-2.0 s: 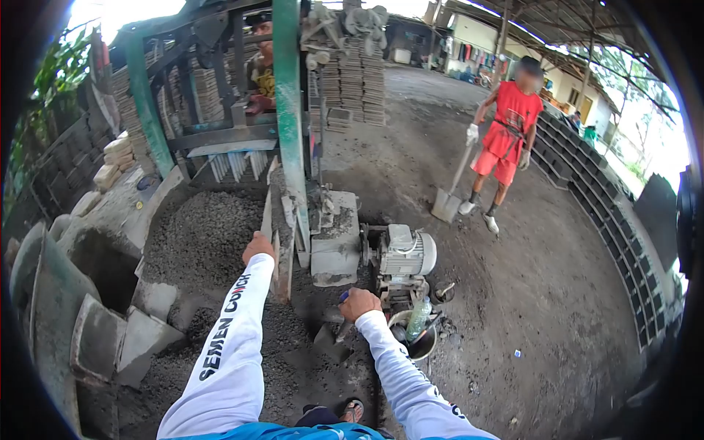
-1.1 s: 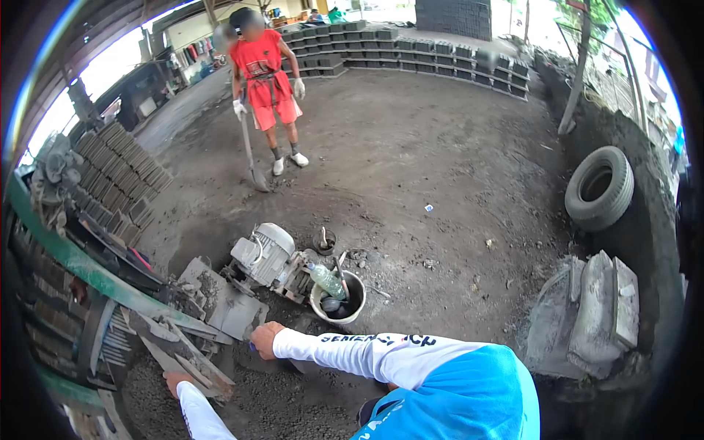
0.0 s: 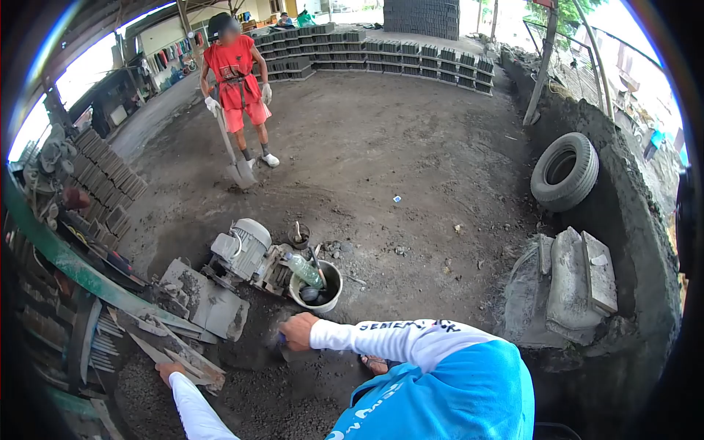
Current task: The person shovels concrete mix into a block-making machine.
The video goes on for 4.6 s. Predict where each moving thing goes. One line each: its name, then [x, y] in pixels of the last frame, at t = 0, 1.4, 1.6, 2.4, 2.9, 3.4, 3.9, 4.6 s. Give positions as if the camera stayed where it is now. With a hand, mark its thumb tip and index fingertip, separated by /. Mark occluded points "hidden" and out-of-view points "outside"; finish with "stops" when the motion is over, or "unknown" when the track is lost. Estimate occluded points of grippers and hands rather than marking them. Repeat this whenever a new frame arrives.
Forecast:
shovel with blue handle grip: [277, 343] [322, 359] [313, 362] [314, 366] [331, 352] [348, 356] [344, 367] [339, 375]
right hand: [292, 340]/[293, 333] [382, 377]/[380, 367] [381, 381]/[383, 369] [372, 379]/[376, 368] [363, 360]/[364, 351] [374, 368]/[375, 359] [367, 383]/[365, 375] [363, 397]/[359, 387]

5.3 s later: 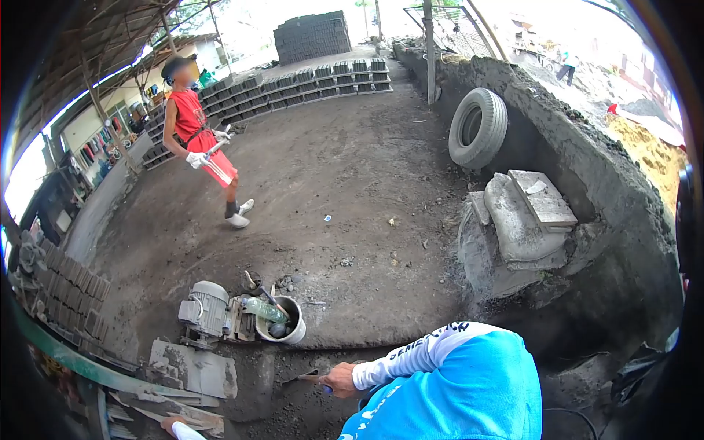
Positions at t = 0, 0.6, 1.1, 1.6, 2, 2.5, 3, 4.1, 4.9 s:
shovel with blue handle grip: [309, 378] [308, 379] [312, 377] [314, 377] [317, 376] [294, 385] [260, 387] [246, 386] [249, 377]
left hand: [173, 417]/[167, 421] [174, 418]/[169, 422] [172, 415]/[168, 419] [170, 404]/[167, 409] [166, 397]/[164, 400] [172, 413]/[166, 426] [167, 422]/[169, 425] [176, 419]/[167, 427] [175, 419]/[166, 427]
right hand: [335, 390]/[329, 384] [335, 388]/[331, 385] [335, 386]/[332, 383] [336, 385]/[332, 383] [336, 387]/[332, 383] [325, 391]/[321, 385] [270, 383]/[272, 371] [250, 385]/[249, 374] [256, 371]/[255, 359]

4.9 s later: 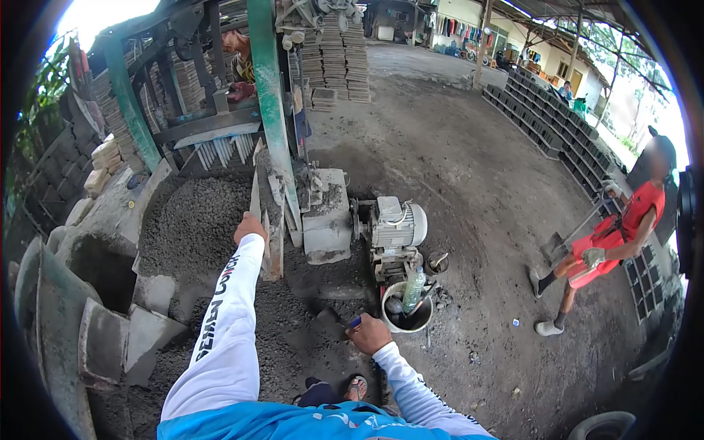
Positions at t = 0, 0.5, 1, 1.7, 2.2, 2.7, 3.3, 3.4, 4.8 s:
shovel with blue handle grip: [340, 322] [353, 322] [356, 324] [330, 327] [327, 328] [328, 329] [357, 327] [367, 334] [346, 390]
right hand: [349, 331]/[363, 326] [358, 331]/[369, 328] [366, 334]/[375, 333] [342, 334]/[353, 329] [336, 336]/[350, 330] [338, 338]/[350, 333] [360, 342]/[363, 337] [372, 346]/[376, 342] [335, 414]/[340, 410]

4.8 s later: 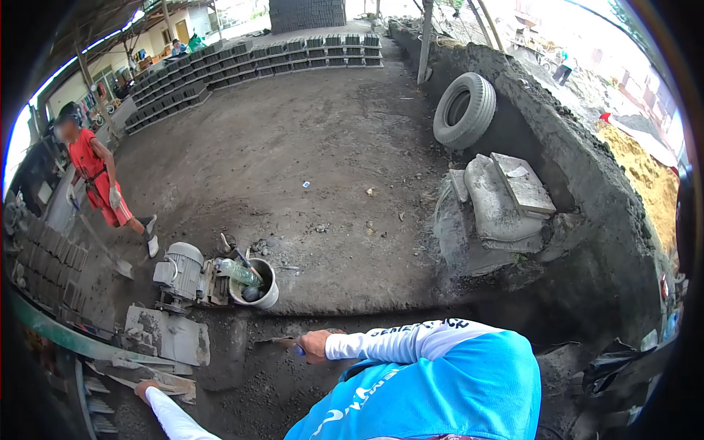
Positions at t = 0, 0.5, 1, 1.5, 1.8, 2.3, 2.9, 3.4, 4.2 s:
shovel with blue handle grip: [284, 342] [282, 345] [284, 350] [288, 349] [292, 348] [294, 346] [291, 349] [289, 353] [288, 362]
left hand: [152, 388]/[150, 389] [153, 389]/[149, 389] [142, 380]/[141, 383] [158, 347]/[154, 347] [174, 336]/[169, 334] [190, 326]/[185, 324] [188, 338]/[183, 336] [171, 352]/[165, 352] [181, 347]/[175, 346]
right hand: [310, 354]/[307, 350] [305, 360]/[301, 357] [307, 365]/[302, 361] [308, 364]/[305, 362] [312, 364]/[308, 362] [313, 364]/[309, 361] [313, 367]/[307, 365] [311, 373]/[306, 371] [311, 381]/[308, 378]

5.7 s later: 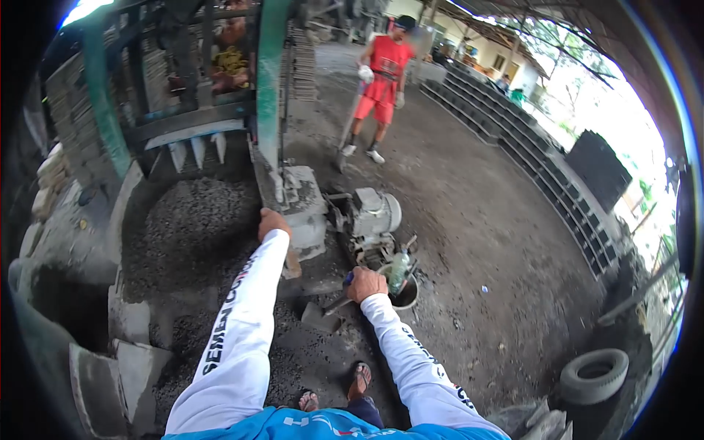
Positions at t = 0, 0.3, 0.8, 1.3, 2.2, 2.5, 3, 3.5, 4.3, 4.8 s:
shovel with blue handle grip: [336, 305] [326, 307] [333, 325] [342, 332] [350, 327] stops
left hand: [269, 213]/[267, 217] [277, 223]/[263, 216] [201, 93]/[177, 85] [303, 236]/[274, 217] [289, 224]/[263, 208] [292, 226]/[263, 208] stops
right hand: [354, 282]/[358, 277] [335, 280]/[339, 274] [351, 292]/[355, 287] [353, 318]/[358, 313] [376, 313]/[382, 305] [381, 303]/[388, 300] [373, 301]/[380, 297] [375, 310]/[382, 303] [376, 315]/[382, 312] [376, 311]/[382, 309]

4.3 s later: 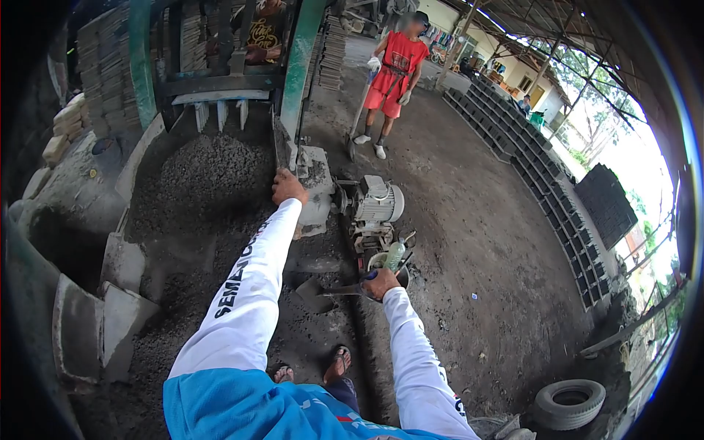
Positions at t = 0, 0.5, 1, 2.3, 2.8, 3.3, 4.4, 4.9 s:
shovel with blue handle grip: [339, 290] [340, 289] [348, 289] [386, 310] [373, 302] [365, 287] [349, 280] [341, 274]
right hand: [366, 284]/[371, 284] [366, 281]/[371, 281] [372, 282]/[379, 280] [393, 315]/[395, 312] [378, 304]/[381, 306] [373, 289]/[374, 289] [367, 258]/[367, 258] [368, 244]/[372, 244]

